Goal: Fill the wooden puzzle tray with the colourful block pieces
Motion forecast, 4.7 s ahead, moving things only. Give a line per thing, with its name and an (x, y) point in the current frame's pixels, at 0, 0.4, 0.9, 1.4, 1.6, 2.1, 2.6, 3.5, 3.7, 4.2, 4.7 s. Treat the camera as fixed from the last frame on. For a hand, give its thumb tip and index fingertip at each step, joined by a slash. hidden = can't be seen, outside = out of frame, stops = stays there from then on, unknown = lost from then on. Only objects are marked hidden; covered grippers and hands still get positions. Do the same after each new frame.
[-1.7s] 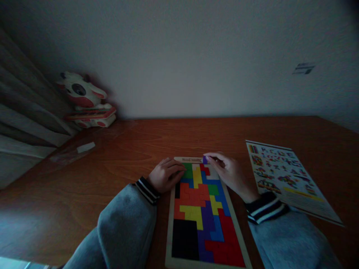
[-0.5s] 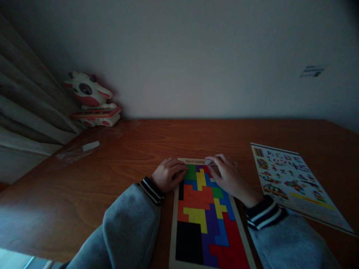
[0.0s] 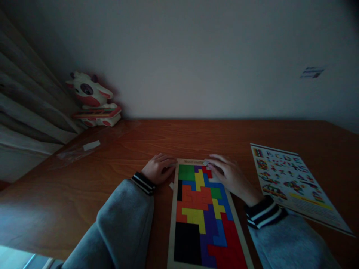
right hand: (211, 166)/(206, 161) (214, 166)/(209, 164) (212, 172)/(206, 169) (212, 170)/(208, 159) (213, 170)/(207, 159) (211, 173)/(209, 170) (212, 172)/(211, 171) (219, 162)/(214, 158) (215, 166)/(208, 160) (208, 161)/(208, 160) (211, 162)/(211, 164)

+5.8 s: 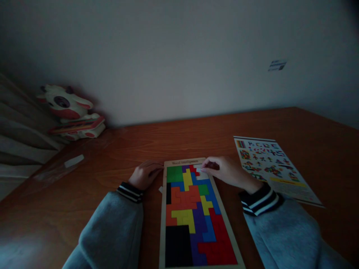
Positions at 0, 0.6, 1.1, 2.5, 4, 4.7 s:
small white block: (199, 167) (198, 166) (212, 163) (206, 173) hidden (200, 167)
left hand: (160, 169)/(164, 169) (160, 169)/(164, 169) (161, 169)/(164, 168) (161, 169)/(164, 169) (181, 186)/(181, 176) (178, 182)/(180, 177)
right hand: (202, 169)/(202, 170) (199, 174)/(200, 173) (213, 163)/(214, 164) (206, 170)/(205, 171) (182, 182)/(182, 179) (198, 163)/(196, 164)

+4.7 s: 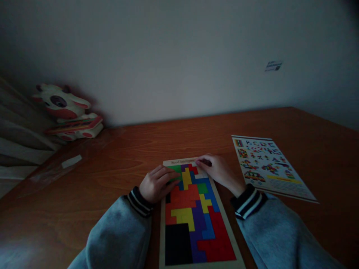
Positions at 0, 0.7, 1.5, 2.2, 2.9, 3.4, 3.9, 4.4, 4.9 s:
wooden puzzle tray: (192, 207) (192, 207) (202, 201) (200, 203) (200, 205) (198, 207) stops
set of colourful block pieces: (191, 205) (191, 205) (201, 200) (199, 202) (199, 203) (197, 205) stops
small purple block: (183, 167) (183, 167) (191, 164) (189, 166) (187, 167) stops
small red block: (194, 169) (194, 169) (201, 166) (199, 167) (198, 169) stops
small white block: (160, 189) (160, 189) (162, 190) hidden hidden hidden hidden (199, 159) (201, 166)
left hand: (177, 181)/(180, 176) (161, 199)/(161, 188) (163, 187)/(165, 170) (156, 175)/(159, 171) (158, 173)/(159, 167) (161, 177)/(162, 176) (172, 182)/(172, 184) (177, 181)/(174, 178) (181, 166)/(179, 165)
right hand: (197, 162)/(195, 163) (206, 152)/(205, 152) (209, 158)/(207, 156) (208, 159)/(205, 156) (206, 160)/(204, 158) (205, 160)/(203, 157) (185, 182)/(183, 175) (199, 163)/(199, 162) (203, 165)/(200, 165)

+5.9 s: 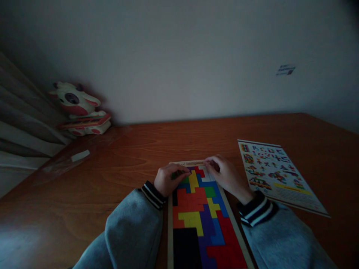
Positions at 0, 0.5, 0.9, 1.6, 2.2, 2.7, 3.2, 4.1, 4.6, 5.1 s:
wooden puzzle tray: (201, 210) (201, 210) (201, 210) (202, 209) (198, 210) (199, 207) (199, 207) (201, 209) (202, 205) (202, 189)
set of colourful block pieces: (200, 208) (200, 208) (200, 208) (202, 207) (198, 210) (198, 207) (198, 207) (200, 207) (201, 204) (200, 187)
small purple block: (192, 169) (192, 169) (192, 169) (190, 170) (189, 172) (190, 171) (190, 171) (192, 170) (191, 167) (185, 154)
small red block: (200, 172) (200, 172) (200, 172) (200, 173) (199, 173) (199, 172) (199, 172) (202, 172) (201, 168) (191, 149)
small white block: hidden hidden (205, 170) (206, 170) (206, 171) (206, 170) (206, 170) (208, 170) (207, 166) (195, 143)
small white block: (199, 170) (196, 170) (210, 168) (209, 172) (209, 173) (210, 173) (210, 173) (212, 173) (211, 168) (198, 144)
left hand: (189, 174)/(188, 173) (190, 175)/(192, 171) (186, 173)/(189, 168) (180, 167)/(181, 164) (169, 206)/(171, 195) (166, 230)/(170, 212) (168, 233)/(172, 211) (186, 266)/(171, 211) outside/(171, 211) (162, 233)/(160, 200)
right hand: (205, 163)/(204, 165) (196, 172)/(197, 172) (210, 163)/(209, 165) (212, 163)/(210, 161) (232, 210)/(225, 190) (236, 228)/(227, 207) (240, 227)/(228, 208) (238, 232)/(229, 209) (239, 228)/(230, 201) (202, 247)/(210, 203)

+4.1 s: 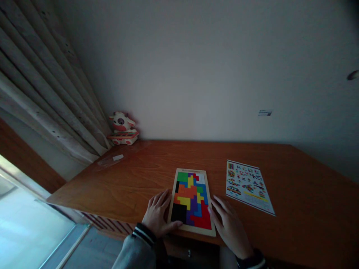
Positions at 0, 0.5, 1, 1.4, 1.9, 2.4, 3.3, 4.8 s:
wooden puzzle tray: (192, 199) (193, 197) (193, 184) (161, 183) (160, 185) (196, 175) (198, 189) (194, 184)
set of colourful block pieces: (191, 198) (192, 196) (192, 184) (183, 184) (172, 184) (162, 184) stops
small purple block: (190, 175) (189, 172) (185, 162) (179, 163) (172, 164) (166, 164) stops
small red block: (196, 177) (196, 174) (189, 160) (181, 161) (171, 163) (161, 165) stops
small white block: (200, 176) (199, 173) (192, 156) (182, 158) (169, 161) (158, 164) stops
small white block: (203, 178) (202, 174) (194, 157) (182, 159) (168, 163) (155, 166) stops
left hand: (178, 224)/(173, 194) (179, 230)/(173, 194) (167, 199)/(167, 186) (126, 190)/(133, 188) (145, 195)/(145, 188) (184, 217)/(177, 189) (159, 196)/(158, 186) (165, 200)/(166, 189)
right hand: (210, 210)/(209, 200) (211, 209)/(211, 197) (187, 211)/(195, 190) (148, 209)/(153, 190) (160, 198)/(173, 185) (201, 201)/(203, 186) (172, 213)/(179, 195) (193, 211)/(195, 195)

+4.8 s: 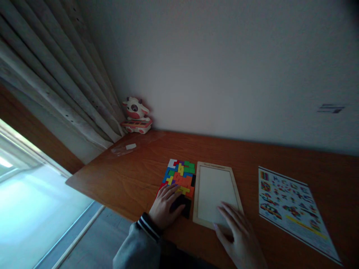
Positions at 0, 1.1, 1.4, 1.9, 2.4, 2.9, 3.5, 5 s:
left hand: (182, 206)/(183, 193) (175, 196)/(179, 188) (171, 194)/(178, 186) (192, 206)/(197, 198) (191, 203)/(194, 193) (191, 197)/(191, 185) (188, 198)/(195, 190) (207, 202)/(211, 203)
right hand: (215, 226)/(218, 207) (221, 221)/(224, 206) (221, 222)/(224, 206) (222, 222)/(224, 207) (222, 223)/(224, 209) (221, 222)/(223, 208) (221, 222)/(223, 207) (227, 219)/(229, 207)

